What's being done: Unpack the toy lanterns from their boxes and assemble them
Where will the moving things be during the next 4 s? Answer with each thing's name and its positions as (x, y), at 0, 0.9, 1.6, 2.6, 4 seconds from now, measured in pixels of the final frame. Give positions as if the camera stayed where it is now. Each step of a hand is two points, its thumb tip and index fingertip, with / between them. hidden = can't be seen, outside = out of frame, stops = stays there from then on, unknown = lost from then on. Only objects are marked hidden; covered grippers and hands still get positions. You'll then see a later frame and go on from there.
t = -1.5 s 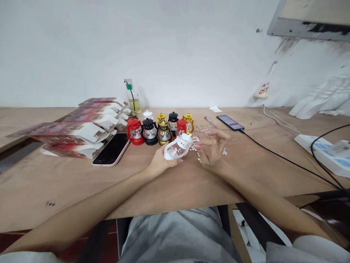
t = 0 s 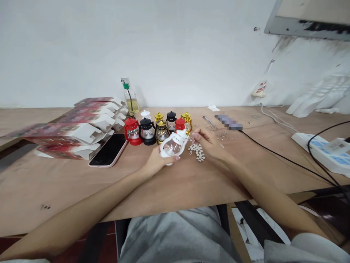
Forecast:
white toy lantern: (174, 145) (169, 142) (170, 143) (174, 155) (177, 154)
left hand: (181, 159)/(173, 150) (177, 154)/(171, 146) (178, 155)/(172, 146) (174, 149)/(179, 148) (174, 156)/(167, 158)
right hand: (193, 135)/(193, 142) (212, 126)/(211, 127) (211, 135)/(209, 136) (173, 168)/(169, 146) (177, 155)/(173, 142)

